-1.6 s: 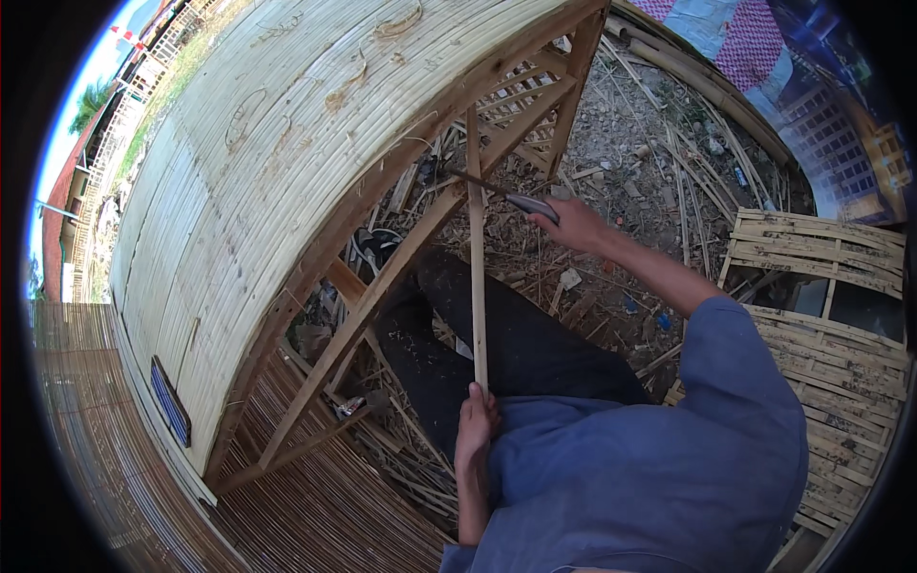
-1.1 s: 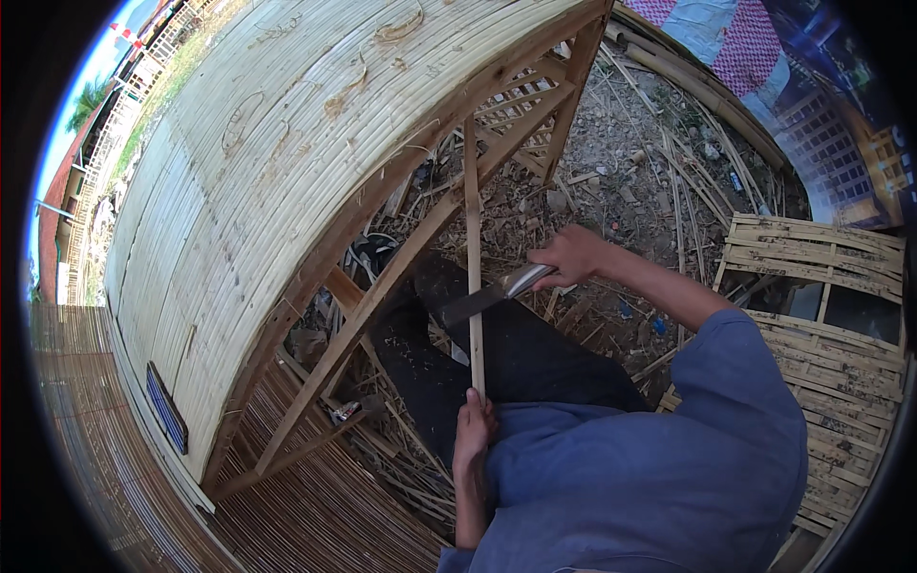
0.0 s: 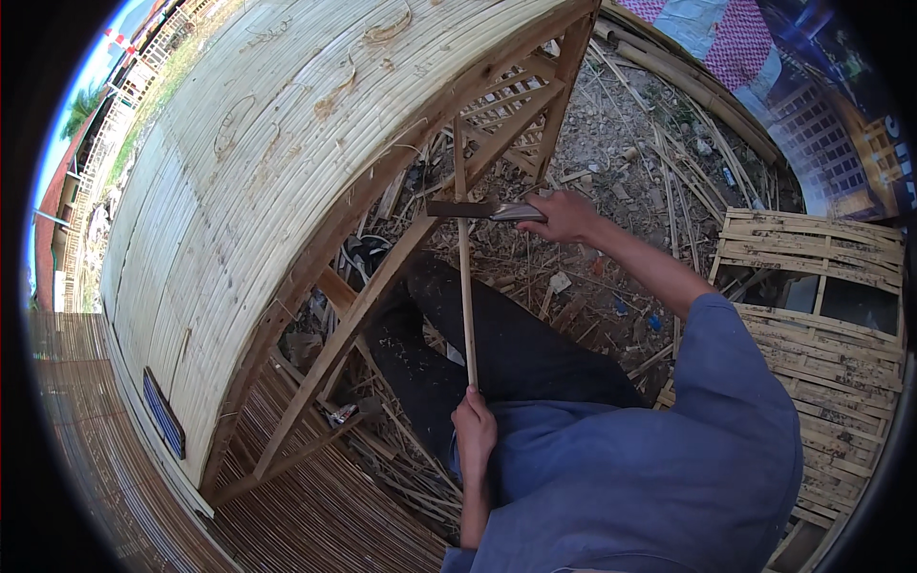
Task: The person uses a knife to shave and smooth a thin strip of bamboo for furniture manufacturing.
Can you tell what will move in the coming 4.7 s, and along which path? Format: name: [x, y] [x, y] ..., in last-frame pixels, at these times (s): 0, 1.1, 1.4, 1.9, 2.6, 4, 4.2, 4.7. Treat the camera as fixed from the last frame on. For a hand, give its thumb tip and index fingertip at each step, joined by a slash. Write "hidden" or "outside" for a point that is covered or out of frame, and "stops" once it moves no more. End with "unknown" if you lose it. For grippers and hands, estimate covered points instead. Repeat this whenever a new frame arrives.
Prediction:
metal-handled knife: [490, 211] [501, 198] [502, 199] [494, 313] [489, 209] [485, 199] [491, 333] [488, 343]
left hand: [471, 383]/[483, 399] [480, 391]/[483, 405] [481, 389]/[481, 405] [480, 389]/[477, 406] [484, 380]/[480, 398] stops
right hand: [516, 225]/[534, 208] [524, 248]/[535, 228] [527, 248]/[540, 232] [532, 301]/[542, 275] [522, 236]/[536, 227] [521, 222]/[538, 207] [524, 296]/[532, 269] [524, 302]/[533, 271]

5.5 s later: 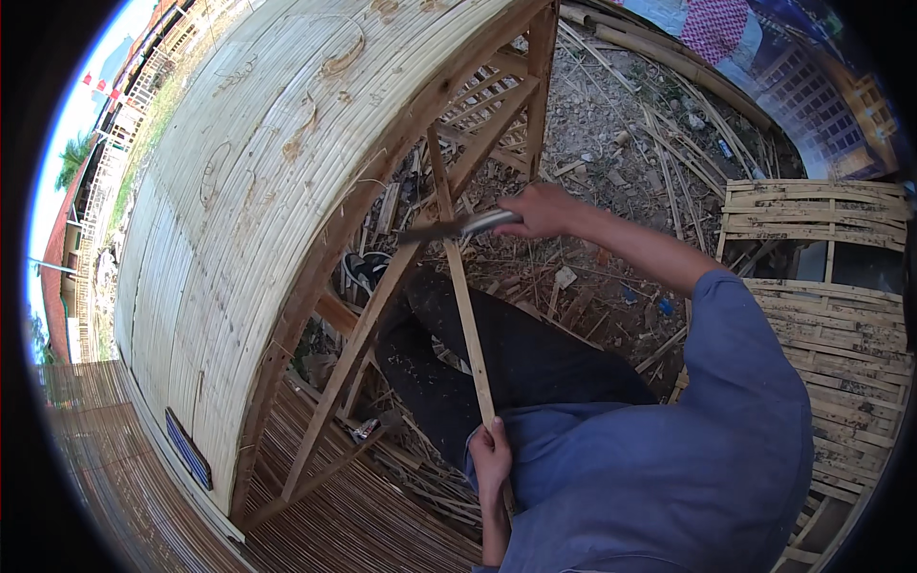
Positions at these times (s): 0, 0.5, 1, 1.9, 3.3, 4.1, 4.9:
metal-handled knife: [461, 226] [463, 215] [482, 309] [480, 314] [469, 254] [479, 251] [473, 263]
left hand: [497, 412]/[503, 435] [491, 428]/[501, 450] [484, 398]/[488, 413] [479, 407]/[492, 429] [476, 397]/[490, 418] [472, 399]/[488, 425] [458, 398]/[483, 425]
right hand: [502, 230]/[513, 213] [497, 231]/[509, 215] [521, 288]/[529, 258] [519, 306]/[527, 276] [508, 267]/[526, 251] [511, 243]/[523, 231] [506, 258]/[515, 240]

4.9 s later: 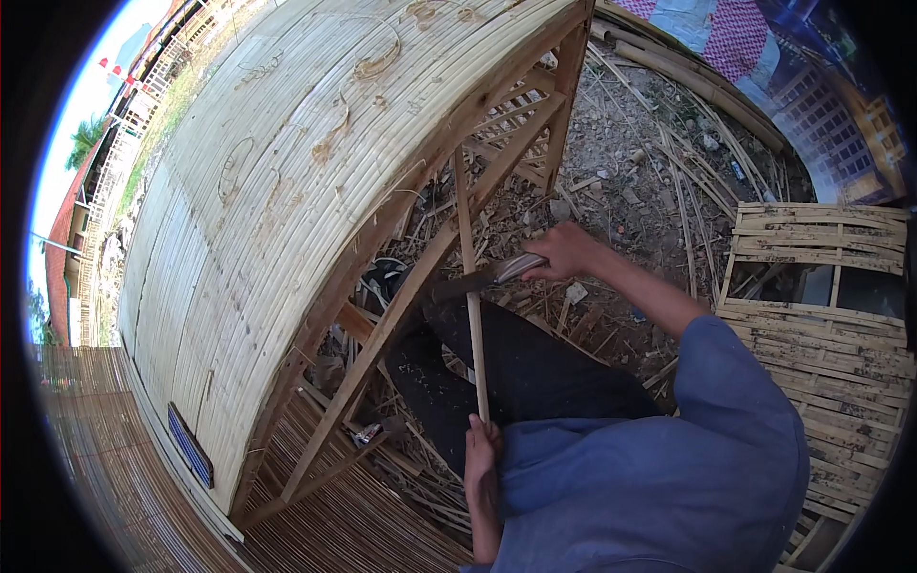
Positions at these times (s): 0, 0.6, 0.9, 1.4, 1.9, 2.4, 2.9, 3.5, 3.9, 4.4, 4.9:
metal-handled knife: [490, 276] [513, 278] [541, 299] [500, 318] [507, 326] [504, 326] [512, 326] [500, 320] [481, 267] [490, 324] [488, 331]
thin bamboo strip: [477, 335] [474, 331] [476, 324] [479, 317] [477, 337] [467, 344] [462, 353] [465, 354] [466, 345] [461, 337] [457, 342]
left hand: [468, 410]/[491, 437] [469, 401]/[490, 416] [480, 389]/[485, 403] [485, 347]/[481, 353] [479, 380]/[495, 400] [467, 378]/[490, 394] [455, 372]/[479, 392] [465, 367]/[474, 378] [468, 369]/[475, 377] [465, 368]/[472, 372] [460, 368]/[469, 375]
right hand: [524, 273]/[533, 256] [522, 298]/[525, 306] [542, 323]/[554, 318] [501, 344]/[507, 352] [508, 348]/[510, 364] [505, 348]/[506, 364] [508, 334]/[501, 341] [524, 323]/[526, 300] [501, 282]/[504, 275] [504, 297]/[504, 288] [511, 327]/[507, 316]

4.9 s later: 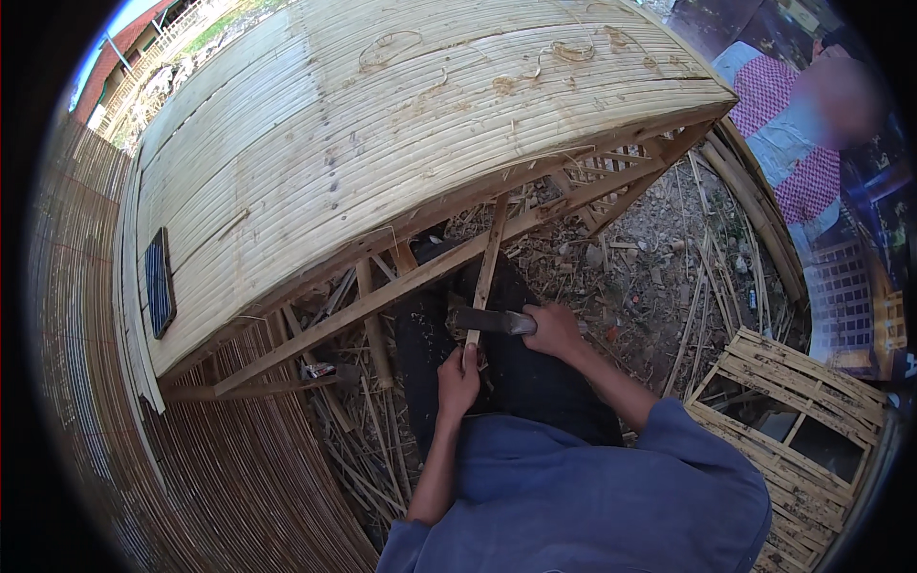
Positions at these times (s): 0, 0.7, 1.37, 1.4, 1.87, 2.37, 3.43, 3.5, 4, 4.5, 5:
metal-handled knife: [506, 322] [512, 310] [516, 307] [516, 307] [520, 303] [522, 300] [527, 295] [528, 296] [522, 297] [519, 301] [492, 348]
thin bamboo strip: [476, 318] [466, 357] [459, 350] [459, 350] [459, 353] [451, 350] [452, 354] [452, 354] [449, 353] [451, 331] [472, 325]
left hand: [471, 342]/[472, 353] [461, 386]/[458, 383] [455, 362]/[453, 374] [455, 362]/[452, 374] [456, 362]/[450, 370] [438, 356]/[441, 371] [419, 405]/[412, 401] [416, 413]/[409, 411] [433, 427]/[424, 428] [447, 342]/[444, 340] [463, 348]/[472, 375]
right hand: [528, 328]/[529, 317] [524, 318]/[531, 311] [526, 317]/[531, 306] [526, 317]/[531, 306] [528, 316]/[535, 306] [529, 314]/[536, 305] [530, 312]/[537, 298] [531, 311]/[537, 296] [529, 312]/[535, 302] [527, 313]/[535, 303] [503, 356]/[516, 328]

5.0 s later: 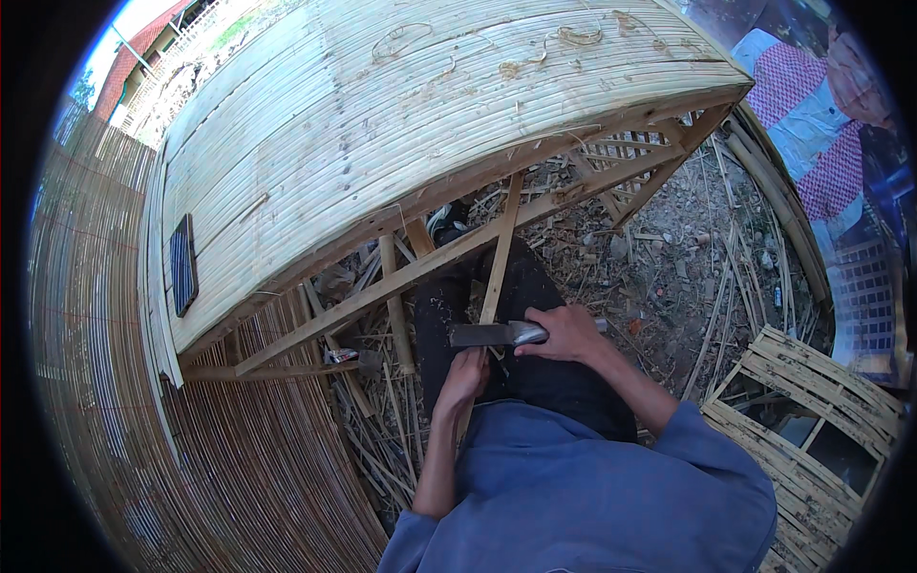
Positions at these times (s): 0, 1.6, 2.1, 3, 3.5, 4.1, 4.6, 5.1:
metal-handled knife: [507, 334] [548, 305] [551, 293] [548, 285] [545, 316] [542, 310] [573, 255] [545, 319]
thin bamboo strip: [489, 311] [520, 313] [518, 305] [513, 299] [511, 304] stops
left hand: [478, 333]/[486, 360] [508, 349]/[507, 367] [510, 328]/[510, 350] [508, 318]/[509, 341] [502, 330]/[505, 358] [495, 323]/[500, 352] [500, 334]/[503, 365] [497, 327]/[500, 360]
right hand: [518, 342]/[532, 315] [529, 308]/[542, 291] [528, 282]/[550, 281] [521, 279]/[544, 279] [515, 314]/[542, 304] [517, 298]/[545, 286] [539, 263]/[570, 264] [519, 312]/[549, 304]

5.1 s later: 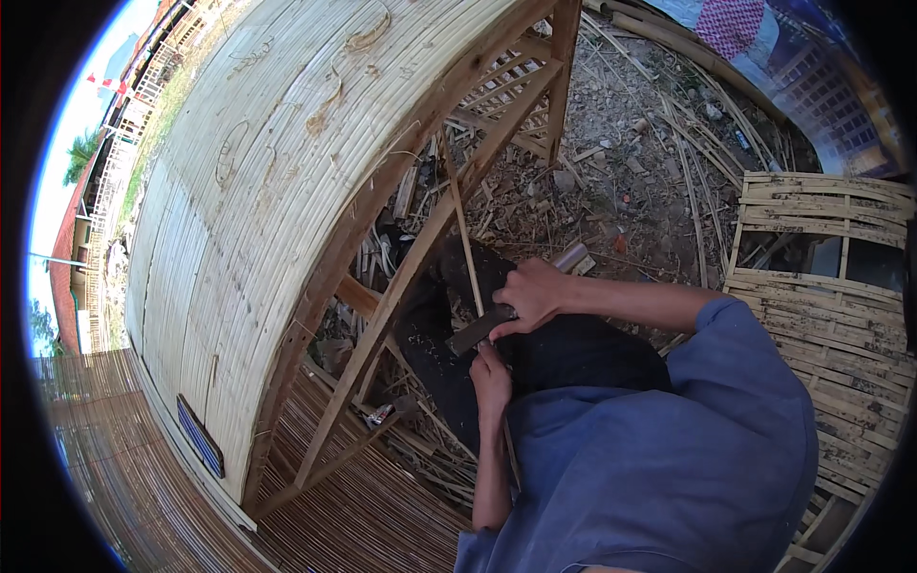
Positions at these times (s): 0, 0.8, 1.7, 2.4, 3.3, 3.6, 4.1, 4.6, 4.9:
metal-handled knife: [517, 302] [514, 220] [520, 214] [532, 283] [530, 269] [523, 224] [511, 213] [535, 318] [553, 316]
thin bamboo strip: [479, 305] [487, 297] [490, 300] [490, 294] [493, 289] [500, 290] [483, 286] [489, 293] [492, 297]
left hand: [479, 332]/[501, 357] [487, 326]/[504, 345] [490, 336]/[506, 361] [492, 335]/[508, 359] [500, 331]/[511, 347] [500, 328]/[511, 341] [488, 326]/[503, 347] [492, 344]/[510, 367] [493, 351]/[512, 371]
right hand: [488, 312]/[516, 284] [481, 244]/[514, 237] [492, 245]/[519, 228] [515, 304]/[534, 266] [512, 267]/[531, 236] [494, 245]/[525, 224] [479, 222]/[516, 210] [514, 317]/[539, 327] [544, 325]/[543, 313]

